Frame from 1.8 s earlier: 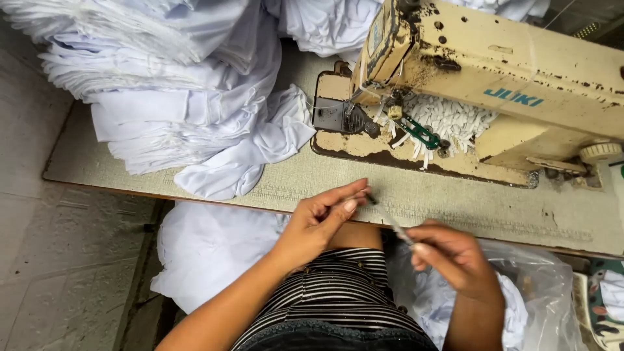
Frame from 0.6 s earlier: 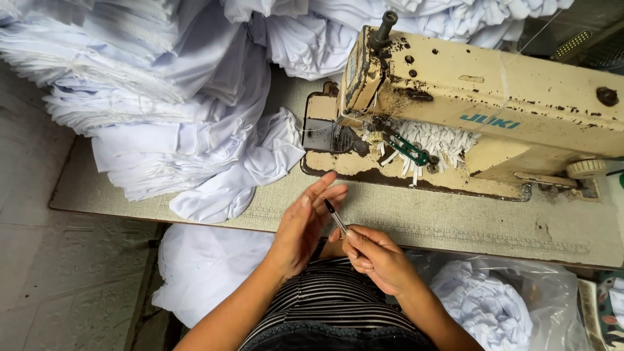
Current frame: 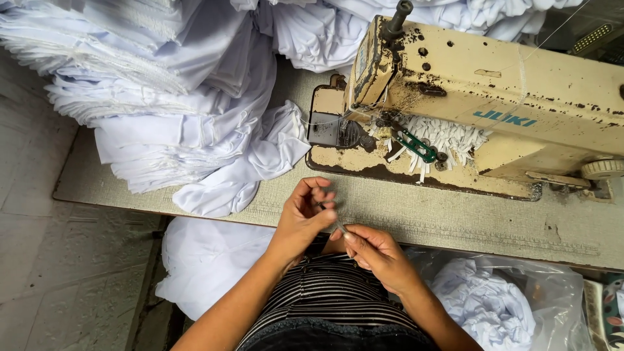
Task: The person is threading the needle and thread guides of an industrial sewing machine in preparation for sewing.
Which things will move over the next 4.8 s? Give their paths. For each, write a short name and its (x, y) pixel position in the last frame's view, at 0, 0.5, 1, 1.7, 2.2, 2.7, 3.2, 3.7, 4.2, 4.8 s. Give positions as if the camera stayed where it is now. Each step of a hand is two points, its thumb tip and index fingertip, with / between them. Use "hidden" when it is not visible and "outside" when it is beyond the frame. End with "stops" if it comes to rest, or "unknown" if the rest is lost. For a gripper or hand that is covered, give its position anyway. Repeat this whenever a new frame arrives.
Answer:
clear pen barrel with black tip: (338, 223) (338, 221) (462, 188) (458, 192) (472, 192) (487, 193) (475, 176) (474, 176) hidden hidden
thin pen refill: hidden hidden hidden hidden (402, 187) (319, 182) (378, 166) (378, 174) stops
left hand: (337, 214)/(328, 185) (330, 201)/(324, 184) (410, 187)/(421, 175) (470, 165)/(467, 165) (385, 164)/(385, 169) (302, 189)/(302, 190) (359, 189)/(363, 185) (333, 260)/(340, 254) (286, 216)/(293, 211) (264, 245)/(268, 240)
right hand: (348, 238)/(332, 238) (352, 237)/(336, 238) (471, 207)/(459, 199) (471, 203)/(458, 193) (462, 226)/(452, 206) (482, 179)/(487, 174) (470, 170)/(472, 162) (468, 165)/(471, 156) (474, 158)/(478, 150) (472, 155)/(477, 148)

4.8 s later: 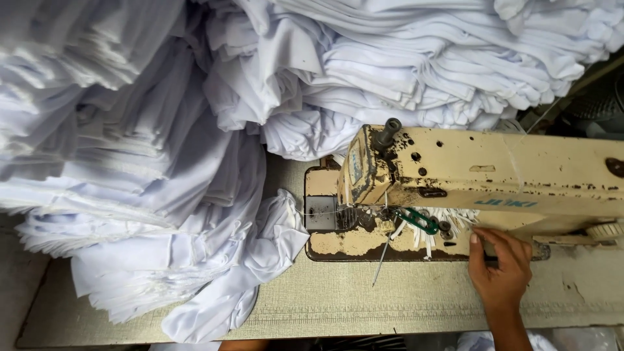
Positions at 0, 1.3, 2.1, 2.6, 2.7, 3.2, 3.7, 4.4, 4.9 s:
left hand: (265, 349)/(269, 341) (411, 325)/(402, 330) (400, 201)/(404, 186) outside outside outside outside outside (420, 300)/(433, 297)
right hand: (472, 237)/(476, 230) (456, 277)/(455, 267) (478, 274)/(473, 265) (484, 304)/(477, 304) (454, 342)/(445, 336) outside outside outside (545, 326)/(548, 322)

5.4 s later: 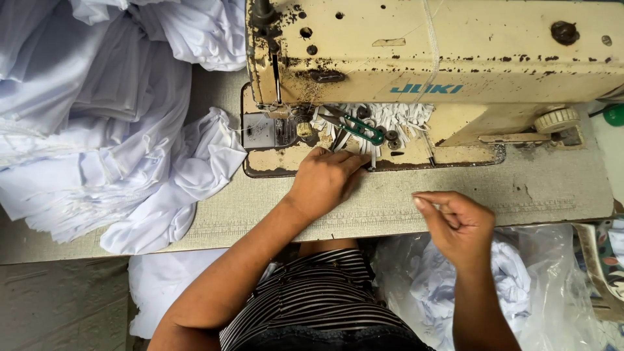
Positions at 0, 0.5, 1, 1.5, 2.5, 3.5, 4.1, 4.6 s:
thin pen refill: (337, 140) (337, 140) (337, 140) (337, 140) (337, 140) (337, 140) (333, 144) (447, 170)
small metal bobbin: (360, 178) (370, 194) (374, 201) (372, 217) (379, 226) (383, 213) (501, 196) (482, 163)
left hand: (364, 174)/(369, 161) (366, 175)/(373, 188) (376, 199)/(376, 187) (371, 225)/(373, 211) (378, 233)/(379, 225) (382, 225)/(378, 210) (334, 154)/(331, 152) (401, 190)/(428, 180)
right hand: (416, 202)/(417, 195) (381, 203)/(381, 198) (382, 203)/(383, 198) (390, 205)/(385, 202) (384, 219)/(379, 220) (379, 234)/(395, 208) (503, 200)/(500, 197) (480, 171)/(493, 160)

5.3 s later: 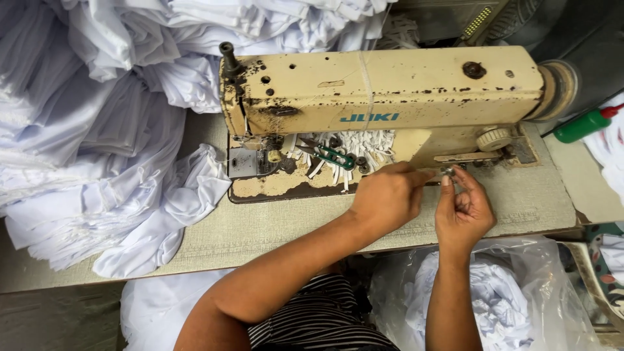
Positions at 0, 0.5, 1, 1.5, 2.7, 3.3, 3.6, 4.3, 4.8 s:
small metal bobbin: (448, 172) (577, 117) (592, 106) hidden hidden hidden hidden hidden hidden
left hand: (420, 186)/(428, 183) (559, 118)/(538, 131) (564, 106)/(555, 117) (558, 113)/(561, 111) (560, 104)/(562, 109) (560, 102)/(564, 108) stops
right hand: (451, 179)/(458, 169) (563, 124)/(585, 119) (573, 110)/(601, 109) (572, 120)/(576, 119) stops

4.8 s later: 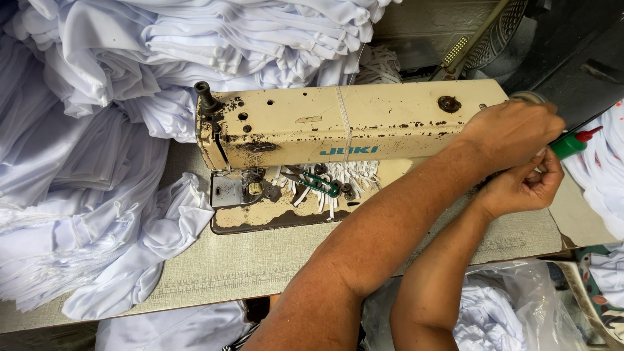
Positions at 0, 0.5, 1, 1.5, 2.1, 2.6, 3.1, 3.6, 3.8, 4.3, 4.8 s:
left hand: (531, 127)/(534, 136) (536, 138)/(537, 137) (531, 126)/(534, 136) (532, 129)/(537, 137) stops

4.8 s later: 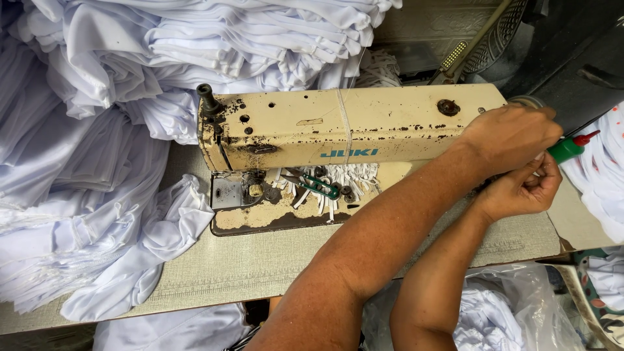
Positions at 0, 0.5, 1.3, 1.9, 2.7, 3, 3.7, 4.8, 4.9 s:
thin pen refill: hidden hidden hidden hidden hidden hidden (321, 219) (274, 236) (274, 236)
small metal bobbin: hidden hidden hidden hidden hidden hidden (548, 178) (296, 256) (298, 253)
left hand: (533, 134)/(532, 141) (535, 133)/(532, 140) (537, 135)/(534, 142) (536, 136)/(532, 142) (535, 136)/(532, 142) (545, 157)/(526, 149) (313, 228)/(321, 217) unknown
right hand: (542, 155)/(544, 153) (542, 155)/(544, 154) (541, 156)/(544, 153) (543, 155)/(544, 153) (541, 156)/(545, 153) (539, 152)/(569, 148) (547, 188)/(561, 182) (304, 257)/(302, 248) (305, 255)/(303, 246)

